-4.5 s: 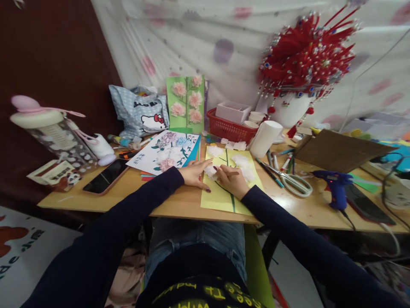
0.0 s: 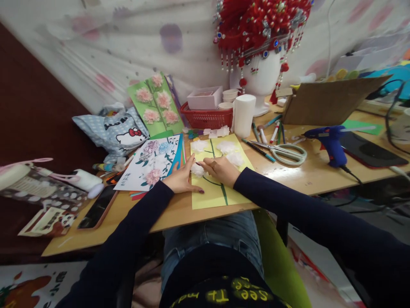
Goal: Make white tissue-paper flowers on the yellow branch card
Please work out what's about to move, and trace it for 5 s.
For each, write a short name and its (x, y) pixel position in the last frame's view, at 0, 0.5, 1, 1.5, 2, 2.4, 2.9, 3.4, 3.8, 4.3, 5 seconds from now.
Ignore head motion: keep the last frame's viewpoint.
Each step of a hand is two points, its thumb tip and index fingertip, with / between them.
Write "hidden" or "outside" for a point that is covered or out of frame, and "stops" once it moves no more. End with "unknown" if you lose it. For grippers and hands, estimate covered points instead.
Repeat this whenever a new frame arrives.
wooden stick: (210, 167) (217, 156) (223, 154) (223, 153) (217, 158) (218, 157) (215, 164) (209, 172) (210, 184) (209, 184) (210, 170)
small white tissue piece: hidden hidden hidden (159, 160) (156, 163) (196, 186) (199, 167) (196, 171) hidden hidden hidden
left hand: (204, 192)/(196, 154) (204, 192)/(193, 154) (191, 171)/(188, 156) (161, 162)/(158, 165) (159, 158)/(155, 159) (195, 183)/(192, 183) (199, 173)/(199, 165) (203, 195)/(194, 156) stops
right hand: (199, 164)/(206, 171) (207, 148)/(209, 163) (216, 140)/(216, 160) (217, 139)/(216, 159) (209, 148)/(211, 165) (207, 149)/(211, 165) (203, 161)/(209, 174) (198, 172)/(208, 176) (197, 185)/(207, 183) (196, 184)/(206, 183) (195, 170)/(206, 176)

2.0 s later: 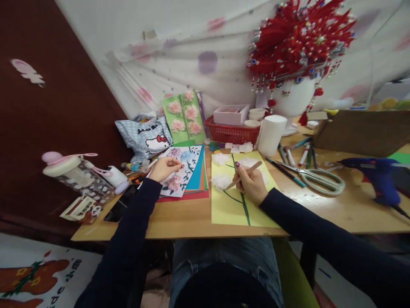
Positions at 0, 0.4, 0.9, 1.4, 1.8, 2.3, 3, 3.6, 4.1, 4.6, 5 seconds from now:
wooden stick: (244, 175) (244, 174) (241, 181) (234, 188) (232, 200) (232, 200) (234, 186) (240, 178) (233, 180) (236, 180) (237, 179)
small white tissue piece: (181, 170) (219, 200) (223, 181) (220, 184) hidden hidden hidden hidden hidden hidden hidden
left hand: (184, 166)/(180, 166) (219, 196)/(215, 195) (221, 186)/(221, 178) (223, 210)/(217, 169) (222, 209)/(216, 168) (222, 208)/(215, 168) (223, 208)/(215, 168) (222, 210)/(214, 168) (224, 208)/(216, 169) (213, 195)/(211, 169) (160, 171)/(159, 171)
right hand: (237, 164)/(236, 181) (235, 165)/(235, 180) (230, 176)/(232, 190) (223, 185)/(230, 192) (219, 199)/(229, 199) (218, 198)/(227, 199) (220, 184)/(229, 191) (230, 169)/(230, 182) (221, 179)/(225, 190) (223, 175)/(226, 186) (224, 174)/(226, 186)

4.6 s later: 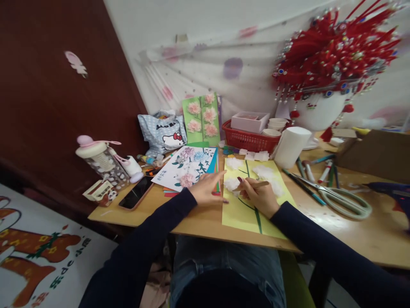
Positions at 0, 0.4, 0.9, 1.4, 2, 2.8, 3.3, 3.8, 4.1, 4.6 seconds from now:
wooden stick: (252, 186) (253, 185) (253, 185) (253, 185) (253, 185) (260, 186) (247, 191) (245, 194) (240, 194) (236, 175)
small white tissue piece: hidden hidden hidden hidden (173, 158) (235, 185) (228, 186) (228, 187) hidden hidden
left hand: (226, 198)/(225, 172) (175, 167)/(173, 167) (175, 166)/(173, 167) (175, 168)/(176, 159) (175, 166)/(171, 155) (229, 190)/(237, 180) (231, 195)/(235, 177) (229, 207)/(231, 172) stops
right hand: (240, 179)/(239, 191) (240, 178)/(240, 191) (239, 178)/(239, 190) (239, 178)/(239, 190) (240, 178)/(239, 191) (251, 176)/(245, 189) (234, 189)/(240, 199) (232, 189)/(240, 198) (227, 191)/(235, 198) (225, 171)/(232, 183)

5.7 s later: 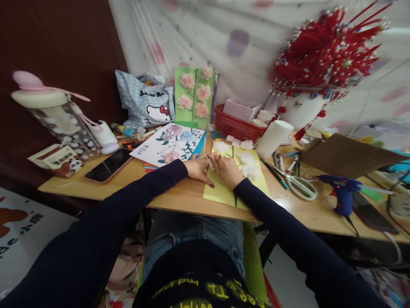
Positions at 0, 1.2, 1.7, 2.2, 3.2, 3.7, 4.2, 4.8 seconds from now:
wooden stick: (217, 163) (234, 156) (235, 158) (232, 162) (273, 160) (276, 167) (262, 177) (259, 178)
left hand: (215, 188)/(218, 161) (213, 185)/(214, 172) (212, 184)/(212, 173) (212, 185)/(210, 180) (208, 176)/(229, 171) (222, 178)/(231, 162) (222, 177)/(226, 169) (219, 172)/(230, 160)
right hand: (211, 158)/(213, 164) (230, 147)/(225, 163) (231, 147)/(226, 163) (224, 153)/(223, 168) (260, 150)/(254, 152) (260, 159)/(252, 157) (254, 174)/(245, 175) (257, 176)/(244, 177)

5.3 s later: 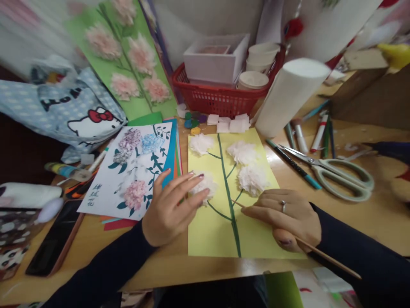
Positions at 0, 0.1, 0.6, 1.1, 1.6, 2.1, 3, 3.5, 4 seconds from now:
wooden stick: (298, 240) (302, 245) (329, 219) (334, 186) (333, 181) (281, 174) (314, 172) (293, 167) (291, 163)
left hand: (194, 199)/(206, 192) (188, 193)/(197, 175) (202, 195)/(212, 170) (223, 171)/(219, 151) (238, 210)/(229, 173) (275, 296)/(271, 237) (226, 201)/(226, 202) (239, 181)/(227, 184) (135, 140)/(139, 136)
right hand: (279, 240)/(243, 215) (283, 238)/(247, 217) (310, 206)/(269, 192) (319, 173)/(292, 161) (315, 166)/(287, 156) (271, 168)/(251, 159) (310, 161)/(272, 152) (287, 153)/(262, 151) (283, 153)/(260, 152)

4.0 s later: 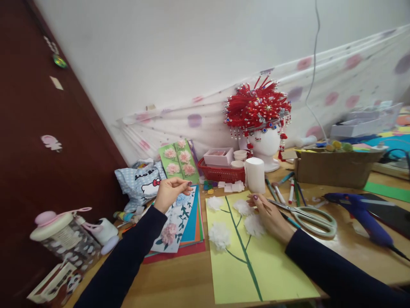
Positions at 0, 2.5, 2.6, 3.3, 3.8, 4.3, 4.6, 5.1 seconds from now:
wooden stick: (264, 204) hidden (262, 222) (295, 238) (285, 240) (317, 297) (352, 300) (285, 212)
left hand: (194, 182)/(191, 184) (231, 242)/(228, 221) (226, 237)/(224, 217) outside/(257, 249) (265, 300)/(265, 265) (273, 289)/(258, 251) (301, 279)/(282, 244) (288, 271)/(260, 235)

